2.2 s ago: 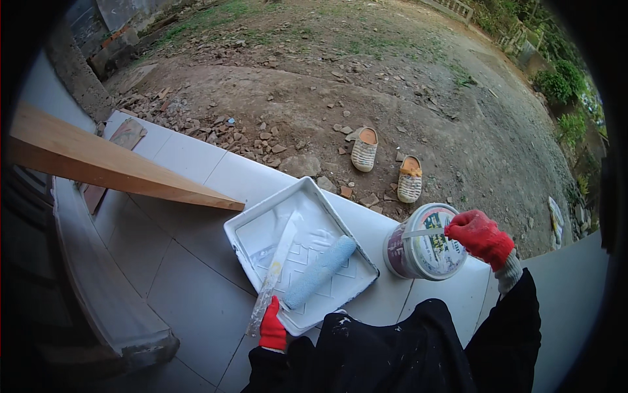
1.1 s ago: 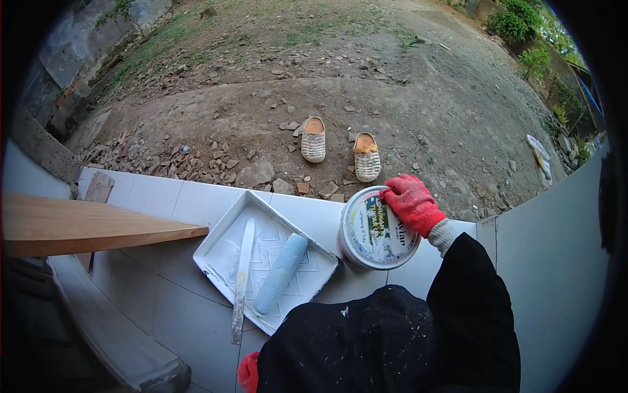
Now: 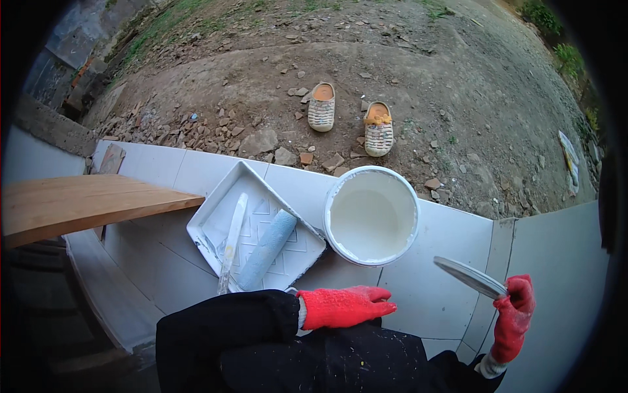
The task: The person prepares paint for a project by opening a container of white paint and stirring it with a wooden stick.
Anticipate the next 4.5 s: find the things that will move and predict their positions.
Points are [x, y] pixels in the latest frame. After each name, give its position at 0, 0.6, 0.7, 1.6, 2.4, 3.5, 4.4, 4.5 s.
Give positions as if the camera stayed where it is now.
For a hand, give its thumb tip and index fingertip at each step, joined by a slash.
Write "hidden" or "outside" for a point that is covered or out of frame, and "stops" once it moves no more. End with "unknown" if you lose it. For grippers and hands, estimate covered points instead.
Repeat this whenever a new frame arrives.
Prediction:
paint bucket with maroon label: [372, 216] [372, 216] [372, 216] [372, 216] [379, 214] [128, 297] [153, 294] [153, 294]
round paint bucket lid: [471, 277] [450, 278] [446, 262] stops
long flat stirring stick: [233, 243] [233, 243] [233, 243] [257, 216] [288, 210] [317, 192] [296, 201] [295, 201]
left hand: [394, 306]/[386, 295] [195, 307]/[206, 307] [186, 294]/[182, 289] [147, 328]/[155, 313] [316, 295]/[320, 256] [119, 356]/[108, 336] [138, 324]/[141, 322] [138, 325]/[142, 324]
right hand: [497, 301]/[505, 292] [395, 319]/[397, 313] [374, 318]/[374, 312] [154, 286]/[150, 272] [209, 281]/[191, 258] [304, 214]/[306, 199] [250, 237]/[262, 230] [249, 241]/[260, 233]

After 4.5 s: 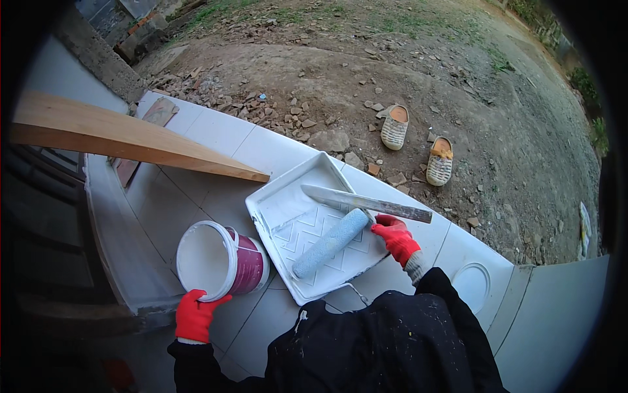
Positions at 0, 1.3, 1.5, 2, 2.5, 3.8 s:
paint bucket with maroon label: [220, 261] [205, 238] [204, 237] [207, 240] [215, 244] [197, 249]
long flat stirring stick: [365, 202] [328, 177] [289, 180] [280, 186] [298, 174] [176, 228]
left hand: [211, 295]/[213, 293] [163, 251]/[170, 235] [161, 250]/[167, 235] [169, 254]/[174, 241] [176, 258]/[183, 253] [152, 262]/[153, 256]
right hand: [373, 221]/[376, 218] [358, 171]/[356, 163] [277, 182]/[267, 168] [254, 198]/[245, 185] [287, 164]/[284, 151] [128, 234]/[143, 245]

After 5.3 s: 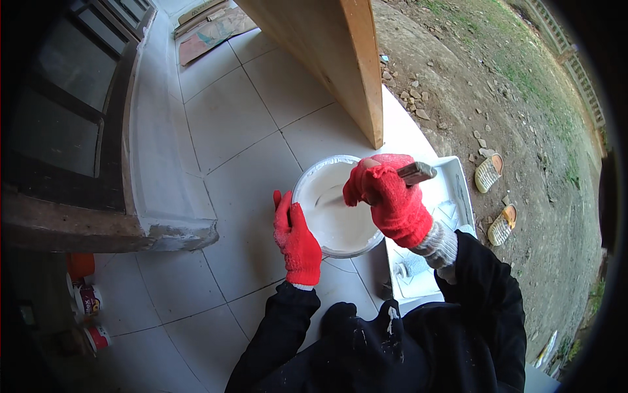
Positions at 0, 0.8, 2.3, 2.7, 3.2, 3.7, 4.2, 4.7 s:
paint bucket with maroon label: [337, 207] [337, 204] [408, 227] [431, 233] [444, 228] [447, 225] [479, 287] [473, 256]
long flat stirring stick: [392, 182] [397, 160] [455, 248] [473, 228] [456, 256] [461, 253] [502, 314] [513, 283]
left hand: [296, 208]/[291, 193] [293, 206]/[287, 190] [384, 222]/[391, 190] [412, 222]/[426, 196] [432, 222]/[447, 198] [435, 218]/[447, 192] [464, 282]/[474, 241] [459, 254]/[461, 215]
right hand: [363, 165]/[369, 198] [379, 135]/[387, 173] [506, 272]/[494, 257] [494, 252]/[492, 230] [479, 271]/[469, 256] [486, 264]/[474, 256] [526, 331]/[518, 318] [539, 319]/[533, 303]

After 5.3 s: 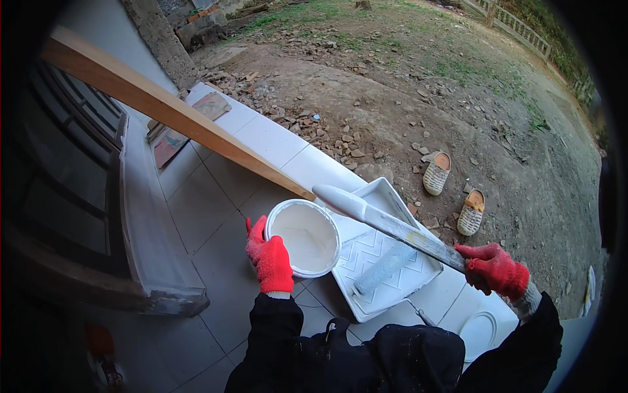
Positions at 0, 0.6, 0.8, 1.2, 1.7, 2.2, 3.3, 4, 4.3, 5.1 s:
paint bucket with maroon label: [302, 239] [307, 269] [309, 264] [310, 247] [307, 246] [306, 247] [307, 243] [298, 243] [275, 250] [270, 257]
long flat stirring stick: [394, 227] [418, 267] [459, 264] [425, 233] [411, 232] [395, 256] [394, 256] [403, 235] [396, 232] [379, 235]
left hand: [277, 238]/[267, 216] [273, 287]/[260, 257] [274, 279]/[262, 252] [288, 249]/[278, 226] [289, 248]/[277, 226] [291, 248]/[278, 226] [293, 240]/[280, 220] [282, 242]/[270, 223] [257, 253]/[245, 236] [280, 285]/[281, 284]
right hand: [471, 265]/[457, 249] [516, 309]/[512, 303] [513, 294]/[507, 284] [485, 254]/[471, 240] [466, 255]/[450, 241] [433, 286]/[425, 270] [428, 285]/[423, 271] [437, 268]/[433, 255] [432, 265]/[428, 251] [411, 269]/[408, 253]

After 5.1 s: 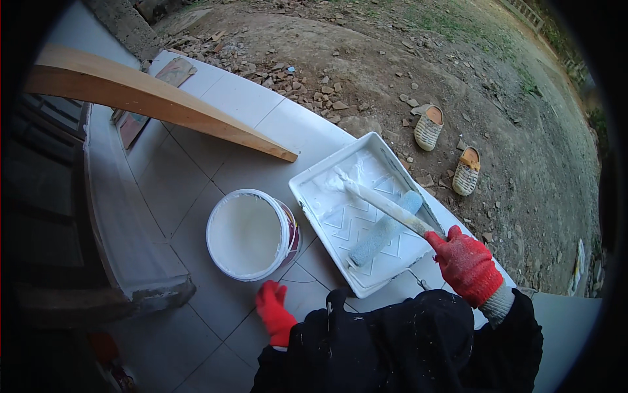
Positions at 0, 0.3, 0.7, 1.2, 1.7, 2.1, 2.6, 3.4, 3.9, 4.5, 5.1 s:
paint bucket with maroon label: [252, 235] [252, 235] [252, 235] [252, 235] [252, 235] [252, 235] [252, 235] [261, 233] [290, 223] stops
long flat stirring stick: [391, 208] [382, 207] [368, 220] [352, 215] [377, 199] [374, 204] [383, 217] [390, 221] [422, 226] [334, 210] [341, 258]
left hand: [269, 280]/[269, 274] [334, 247]/[319, 242] [329, 243]/[313, 240] [329, 243]/[315, 240] [326, 243]/[311, 238] [326, 246]/[311, 239] [313, 259]/[307, 256] [222, 253]/[222, 254] [260, 221]/[250, 216] [268, 225]/[259, 215] [264, 224]/[253, 216]
right hand: [435, 253]/[429, 231] [431, 248]/[423, 229] [415, 264]/[407, 242] [397, 261]/[390, 240] [424, 249]/[417, 229] [419, 255]/[414, 235] [428, 253]/[424, 239] [446, 263]/[438, 246] [486, 269]/[476, 257] [389, 232]/[385, 214] [395, 267]/[383, 258]

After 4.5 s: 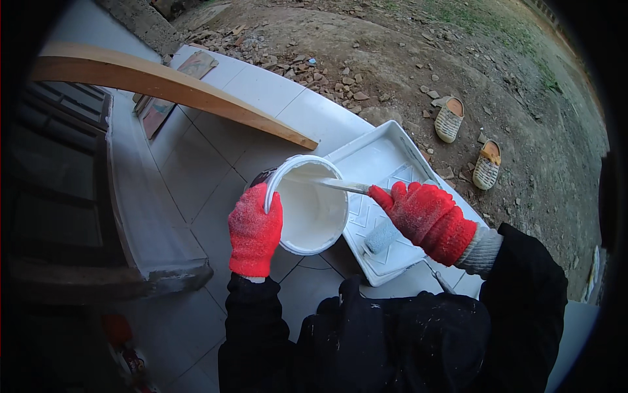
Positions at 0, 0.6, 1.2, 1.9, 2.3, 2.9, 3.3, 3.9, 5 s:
paint bucket with maroon label: [303, 204] [299, 205] [305, 190] [302, 190] [309, 193] [302, 222] [304, 213] [314, 193] [309, 192]
long flat stirring stick: [341, 186] [348, 236] [418, 199] [417, 186] [429, 181] [504, 257] [483, 241] [452, 194] [427, 204]
left hand: [275, 197]/[267, 188] [271, 196]/[262, 188] [277, 181]/[268, 179] [270, 183]/[261, 181] [267, 183]/[257, 180] [241, 248]/[227, 243] [256, 229]/[244, 226] [290, 188]/[279, 186] [283, 184]/[273, 181]
right hand: [396, 211]/[393, 193] [402, 249]/[390, 239] [493, 249]/[480, 231] [484, 232]/[467, 211] [503, 233]/[483, 213] [549, 312]/[540, 286] [538, 291]/[528, 270] [509, 243]/[498, 223] [470, 250]/[466, 231]

